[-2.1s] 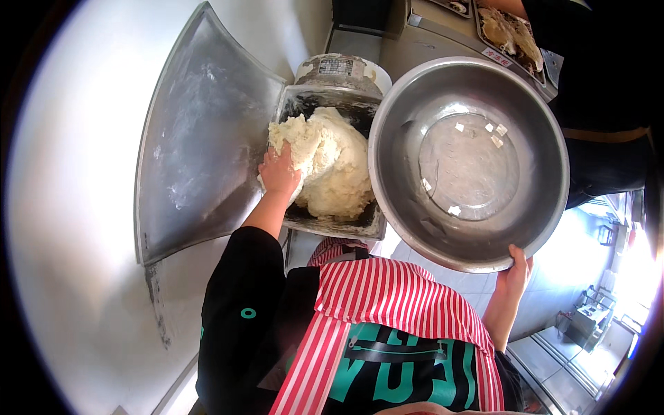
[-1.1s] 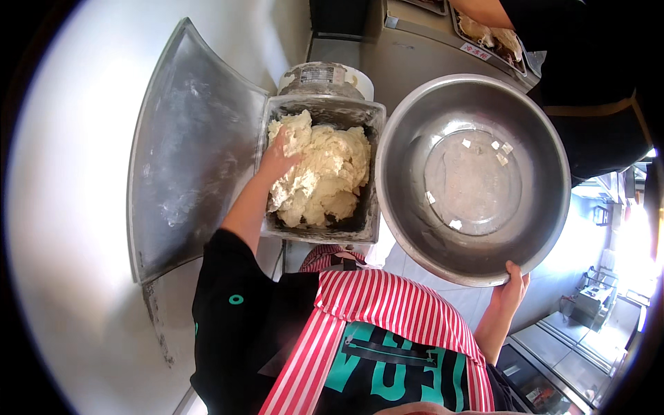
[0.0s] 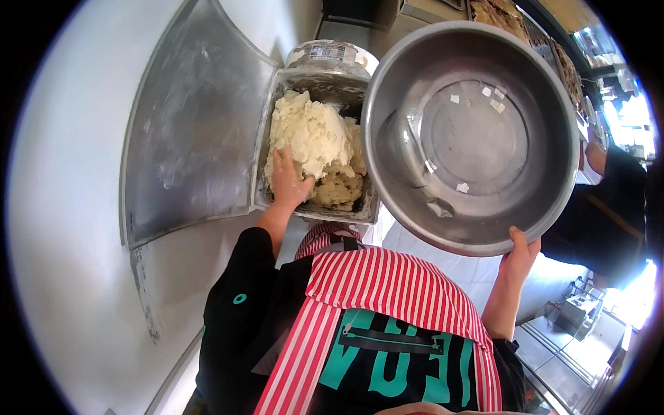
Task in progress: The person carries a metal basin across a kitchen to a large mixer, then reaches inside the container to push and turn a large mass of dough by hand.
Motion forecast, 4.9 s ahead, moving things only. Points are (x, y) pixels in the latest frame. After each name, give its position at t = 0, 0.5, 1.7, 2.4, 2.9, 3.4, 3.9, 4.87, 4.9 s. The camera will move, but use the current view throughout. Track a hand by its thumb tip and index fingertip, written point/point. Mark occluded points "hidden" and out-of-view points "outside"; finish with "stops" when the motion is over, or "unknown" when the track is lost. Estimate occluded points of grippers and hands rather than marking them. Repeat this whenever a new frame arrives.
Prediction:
large metal basin: (471, 138) (449, 147) (473, 157) (480, 157) (477, 169) (481, 155) stops
large mass of pale dough: (315, 147) (313, 167) (318, 164) (318, 156) (320, 147) (323, 159) (320, 158) (317, 152) (318, 151)
left hand: (305, 173)/(292, 147) (300, 160)/(290, 148) (294, 174)/(277, 162) (341, 167)/(323, 136) (345, 155)/(341, 126) (301, 166)/(300, 150) (289, 175)/(288, 156) (293, 164)/(292, 155) (292, 164)/(291, 155)
right hand: (515, 229)/(525, 211) (501, 264)/(516, 242) (521, 255)/(531, 239) (523, 252)/(531, 240) (512, 248)/(518, 239) (524, 236)/(529, 228) (524, 242)/(530, 230) (520, 236)/(527, 223) (520, 236)/(528, 223)

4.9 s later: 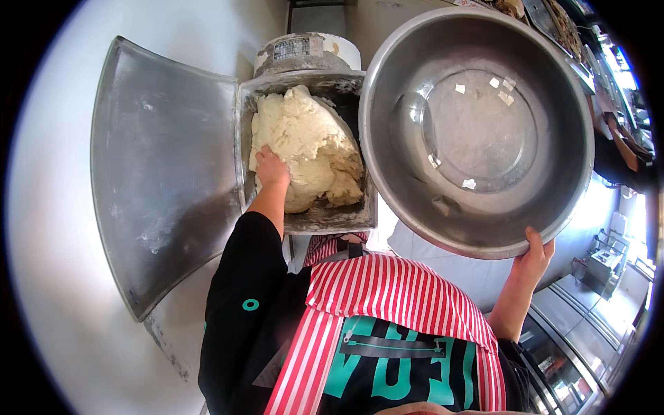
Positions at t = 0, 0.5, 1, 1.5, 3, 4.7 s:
large metal basin: (477, 132) (476, 136) (479, 130) (474, 136) (456, 128) (495, 146)
large mass of pale dough: (305, 148) (309, 154) (306, 152) (299, 154) (305, 164) (313, 157)
left hand: (280, 167)/(279, 158) (286, 162)/(260, 143) (311, 159)/(300, 120) (339, 190)/(330, 146) (305, 190)/(296, 164) (298, 163)/(279, 145)
right hand: (531, 231)/(541, 212) (534, 236)/(545, 214) (536, 241)/(549, 219) (541, 247)/(558, 222) (527, 260)/(558, 233) (545, 255)/(562, 236)

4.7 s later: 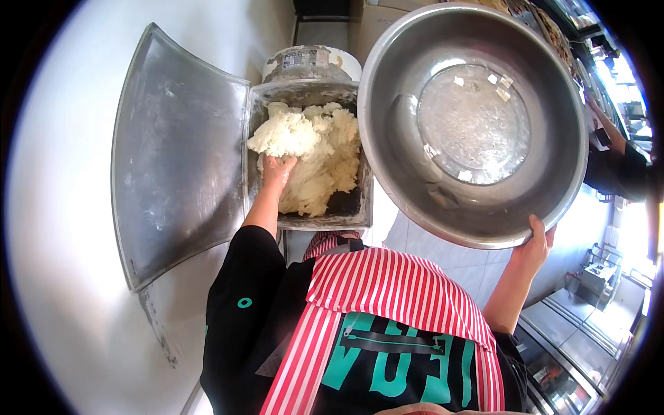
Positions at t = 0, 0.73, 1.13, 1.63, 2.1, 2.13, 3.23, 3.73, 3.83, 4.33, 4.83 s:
large mass of pale dough: (309, 155) (312, 153) (312, 146) (315, 141) (300, 158) (302, 158) (304, 147) (303, 149) (302, 147) (307, 152) (310, 142)
left hand: (296, 159)/(278, 143) (283, 171)/(273, 148) (303, 149)/(292, 137) (303, 127)/(285, 112) (283, 170)/(252, 160) (286, 172)/(254, 159) (295, 174)/(277, 143) (291, 173)/(276, 144) (313, 174)/(287, 137) (297, 163)/(292, 145) (302, 147)/(296, 122)

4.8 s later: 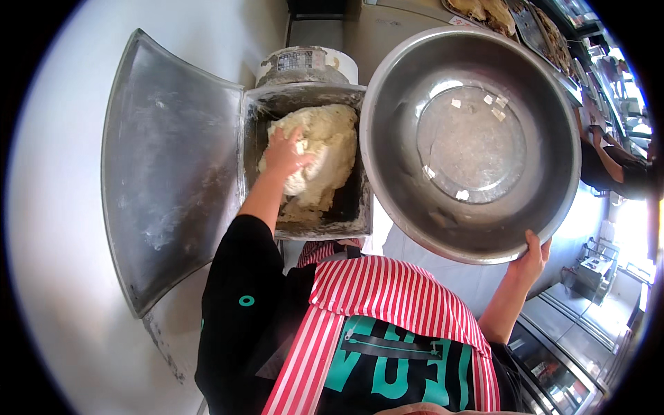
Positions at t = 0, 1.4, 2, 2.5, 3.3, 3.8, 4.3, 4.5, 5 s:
large metal basin: (470, 144) (447, 166) (427, 176) (441, 188) (488, 176) (471, 164) stops
large mass of pale dough: (311, 160) (300, 190) (300, 190) (300, 190) (305, 165) stops
left hand: (302, 155)/(295, 130) (315, 181)/(309, 166) (325, 172)/(317, 155) (331, 151)/(330, 140) (281, 181)/(281, 163) (286, 188)/(276, 156) (292, 185)/(272, 156) (286, 183)/(273, 160) (295, 203)/(280, 172)
right hand: (530, 233)/(542, 216) (506, 243)/(517, 226) (488, 240)/(489, 226) (491, 252)/(488, 245) (517, 265)/(516, 257) (511, 252)/(510, 248) (505, 248)/(505, 245) stops

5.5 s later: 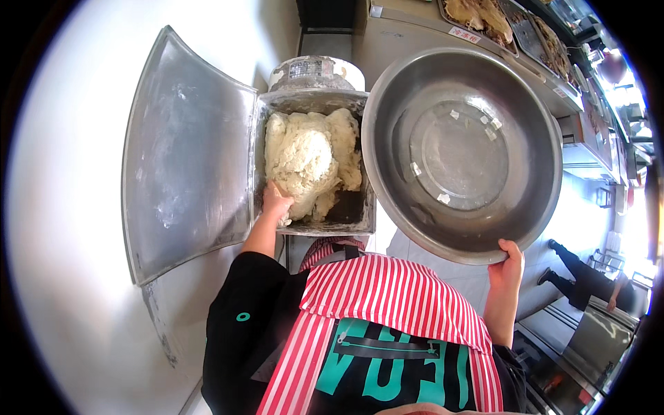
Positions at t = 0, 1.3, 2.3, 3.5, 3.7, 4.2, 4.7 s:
large metal basin: (462, 156) (467, 170) (470, 169) (468, 162) (467, 163) (462, 161) (470, 170)
left hand: (291, 195)/(271, 171) (314, 195)/(296, 162) (296, 181)/(286, 161) (290, 160)/(290, 139) (293, 166)/(282, 143) (291, 186)/(279, 164) (303, 181)/(289, 154)
right hand: (503, 240)/(504, 230) (506, 253)/(507, 245) (507, 252)/(508, 239) (505, 250)/(506, 236) (506, 248)/(507, 235) (505, 253)/(510, 236) (508, 261)/(511, 244)

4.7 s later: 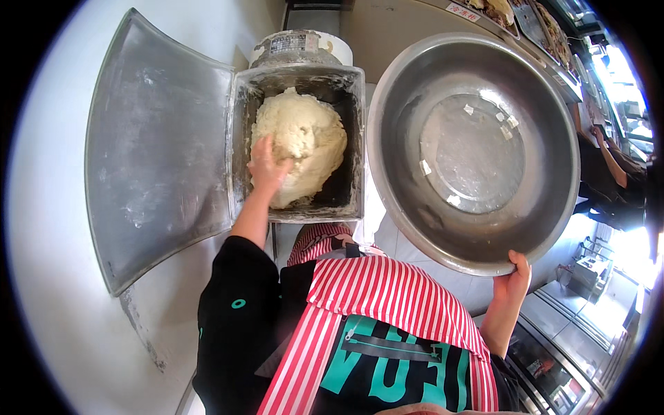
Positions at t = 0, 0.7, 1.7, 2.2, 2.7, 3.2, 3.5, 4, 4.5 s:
large metal basin: (473, 154) (471, 151) (472, 147) (474, 143) (472, 142) (465, 138) (472, 152) (469, 141) (466, 149)
left hand: (287, 164)/(270, 135) (267, 156)/(259, 137) (271, 155)/(271, 134) (284, 161)/(285, 137) (302, 155)/(280, 124) (274, 138)/(274, 124) (271, 138)/(274, 125) (296, 159)/(296, 133) (276, 167)/(264, 145)

